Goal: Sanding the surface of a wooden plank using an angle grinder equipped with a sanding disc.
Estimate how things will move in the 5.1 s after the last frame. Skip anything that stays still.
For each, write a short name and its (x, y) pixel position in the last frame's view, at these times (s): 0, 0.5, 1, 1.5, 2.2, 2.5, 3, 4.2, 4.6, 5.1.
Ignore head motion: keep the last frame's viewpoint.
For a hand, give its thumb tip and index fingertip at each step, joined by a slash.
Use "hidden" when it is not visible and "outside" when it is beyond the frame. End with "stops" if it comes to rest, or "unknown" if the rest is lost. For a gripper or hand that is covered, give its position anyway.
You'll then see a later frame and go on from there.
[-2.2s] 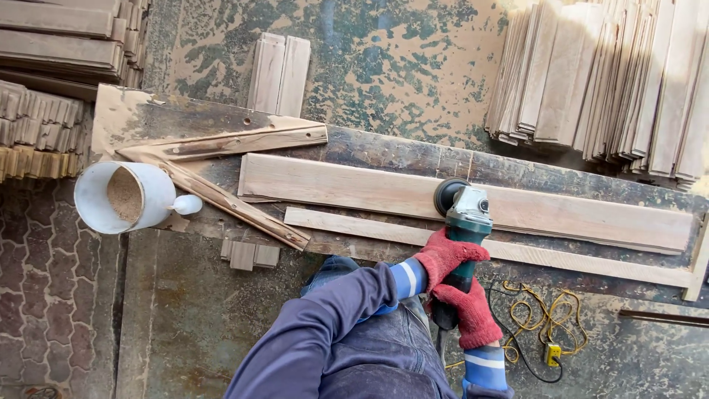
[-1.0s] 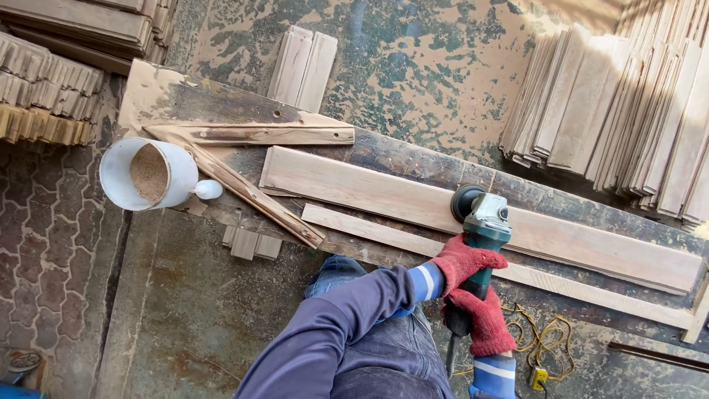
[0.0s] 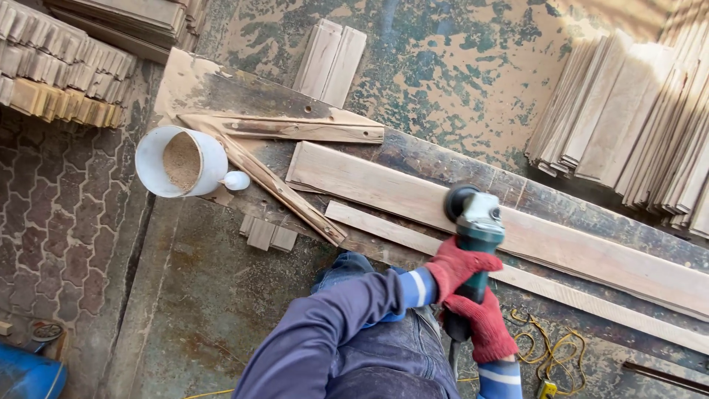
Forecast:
teal angle grinder with sanding disc: (474, 253) (408, 228) (402, 225) (546, 295) (435, 265) (459, 269) (530, 275) (519, 267) (506, 263) (559, 284)
long wide wooden plank: (504, 229) (504, 229) (504, 229) (504, 229) (479, 226) (517, 235) (507, 234) stops
left hand: (497, 261)/(480, 242) (432, 230)/(420, 220) (434, 225)/(418, 215) (564, 311)/(559, 300) (444, 272)/(442, 245) (477, 274)/(469, 255) (552, 292)/(535, 269) (541, 285)/(528, 262) (530, 282)/(515, 261) (586, 303)/(568, 279)
right hand: (439, 300)/(453, 288) (386, 287)/(402, 264) (392, 280)/(407, 259) (583, 305)/(588, 300) (546, 260)/(578, 236) (561, 277)/(583, 256) (505, 323)/(509, 303) (491, 310)/(497, 293) (483, 313)/(489, 290) (533, 326)/(534, 308)

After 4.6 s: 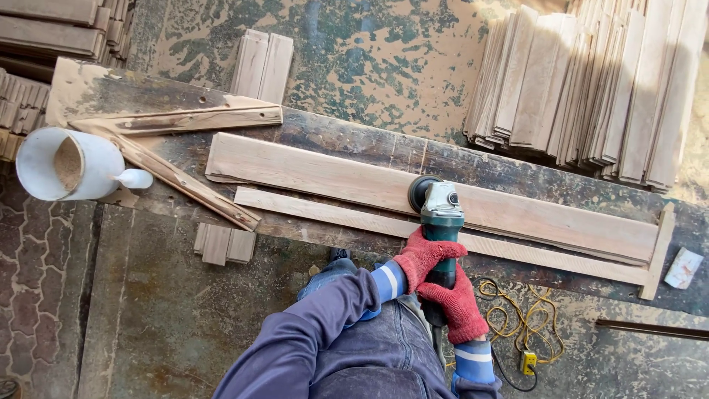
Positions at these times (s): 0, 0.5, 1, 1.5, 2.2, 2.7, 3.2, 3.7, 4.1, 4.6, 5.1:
teal angle grinder with sanding disc: (440, 238) (498, 253) (488, 247) (438, 236) (484, 251) (408, 232) (484, 260) (481, 261) (496, 265) (504, 265) (434, 246)
left hand: (460, 252)/(450, 235) (520, 266)/(507, 248) (509, 258)/(493, 241) (465, 241)/(444, 229) (504, 259)/(492, 244) (444, 234)/(416, 224) (503, 271)/(491, 255) (504, 271)/(493, 257) (520, 277)/(506, 262) (525, 277)/(511, 260) (453, 256)/(443, 242)
right hand: (423, 291)/(431, 269) (479, 299)/(482, 282) (473, 296)/(475, 278) (422, 288)/(438, 263) (469, 299)/(471, 278) (401, 291)/(414, 261) (464, 307)/(467, 288) (467, 309)/(469, 288) (476, 310)/(477, 290) (482, 309)/(483, 292) (428, 301)/(430, 275)

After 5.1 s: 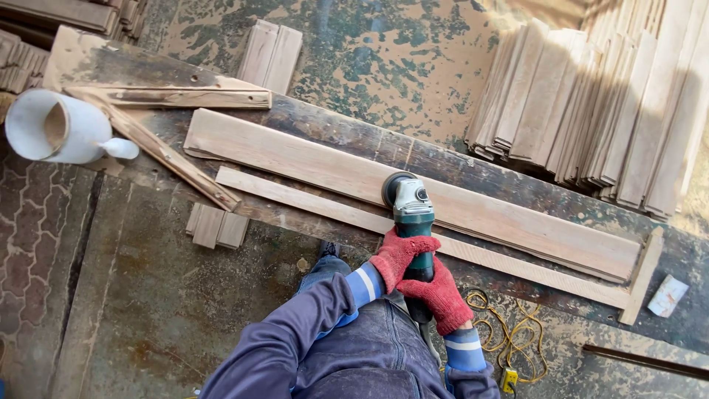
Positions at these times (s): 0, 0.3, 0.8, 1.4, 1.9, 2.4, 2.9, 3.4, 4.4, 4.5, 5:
teal angle grinder with sanding disc: (414, 235) (391, 228) (452, 245) (420, 233) (364, 219) (377, 219) (412, 226) (438, 243) (408, 234) (406, 233) (502, 257)
left hand: (432, 245)/(424, 232) (418, 234)/(402, 224) (468, 256)/(460, 243) (435, 242)/(428, 231) (381, 239)/(374, 221) (405, 228)/(390, 216) (437, 233)/(421, 219) (456, 253)/(448, 240) (440, 244)/(419, 231) (438, 241)/(415, 230) (525, 269)/(513, 254)
right hand: (402, 289)/(409, 264) (371, 280)/(390, 259) (432, 292)/(435, 277) (406, 284)/(412, 264) (346, 279)/(366, 254) (355, 273)/(373, 249) (388, 276)/(405, 256) (419, 293)/(426, 274) (388, 290)/(404, 263) (387, 289)/(403, 262) (481, 301)/(479, 288)

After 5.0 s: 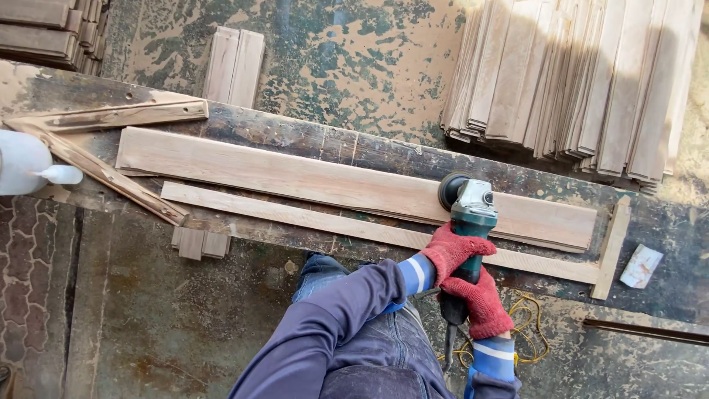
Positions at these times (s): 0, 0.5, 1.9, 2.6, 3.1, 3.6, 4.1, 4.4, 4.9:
teal angle grinder with sanding disc: (466, 238) (418, 236) (401, 219) (416, 228) (408, 225) (391, 217) (392, 213) (366, 214) (390, 218)
left hand: (485, 248)/(478, 234) (440, 246)/(428, 235) (420, 224)/(414, 215) (435, 236)/(431, 225) (425, 234)/(419, 224) (409, 222)/(401, 216) (409, 218)/(405, 209) (384, 218)/(381, 216) (404, 223)/(401, 212)
right hand: (448, 285)/(448, 272) (412, 294)/(418, 268) (393, 267)/(401, 249) (406, 277)/(413, 260) (398, 278)/(405, 258) (381, 270)/(391, 248) (384, 264)/(392, 245) (362, 266)/(371, 241) (381, 264)/(386, 249)

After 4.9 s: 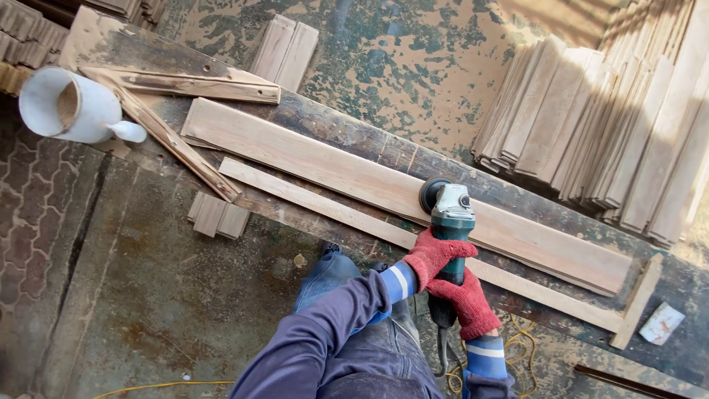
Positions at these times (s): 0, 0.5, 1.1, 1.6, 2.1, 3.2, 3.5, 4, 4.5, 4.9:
teal angle grinder with sanding disc: (449, 242) (383, 215) (421, 232) (421, 233) (406, 221) (347, 205) (390, 228) (378, 218) (458, 253) (427, 240)
left hand: (469, 251)/(459, 238) (410, 222)/(397, 212) (450, 244)/(431, 229) (437, 241)/(433, 231) (422, 227)/(417, 219) (371, 214)/(364, 204) (410, 239)/(403, 223) (403, 232)/(390, 218) (482, 269)/(468, 248) (451, 254)/(435, 236)
right hand: (433, 285)/(436, 271) (359, 262)/(378, 245) (394, 280)/(410, 262) (403, 279)/(408, 263) (390, 268)/(396, 251) (313, 251)/(337, 235) (349, 267)/(370, 256) (345, 266)/(367, 251) (417, 290)/(434, 280) (389, 280)/(406, 269)

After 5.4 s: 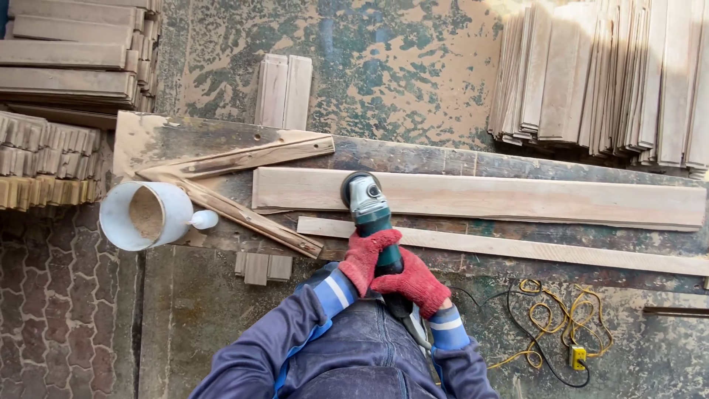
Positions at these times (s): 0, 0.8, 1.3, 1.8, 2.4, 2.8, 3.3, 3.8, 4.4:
teal angle grinder with sanding disc: (376, 233) (466, 240) (397, 236) (453, 234) outside outside outside outside outside
long wide wooden plank: (476, 197) (476, 197) (476, 197) (476, 197) (510, 221) (568, 192) (580, 40) (656, 29) (455, 190)
left hand: (400, 236)/(383, 228) (487, 246)/(476, 235) (416, 241)/(409, 234) (484, 247)/(462, 230) (532, 260)/(557, 201) (550, 212)/(544, 188) (610, 22)/outside outside (502, 209)/(499, 209)
right hand: (366, 290)/(378, 263) (456, 288)/(455, 273) (396, 289)/(398, 265) (427, 269)/(437, 261) outside outside outside outside outside/(602, 386)

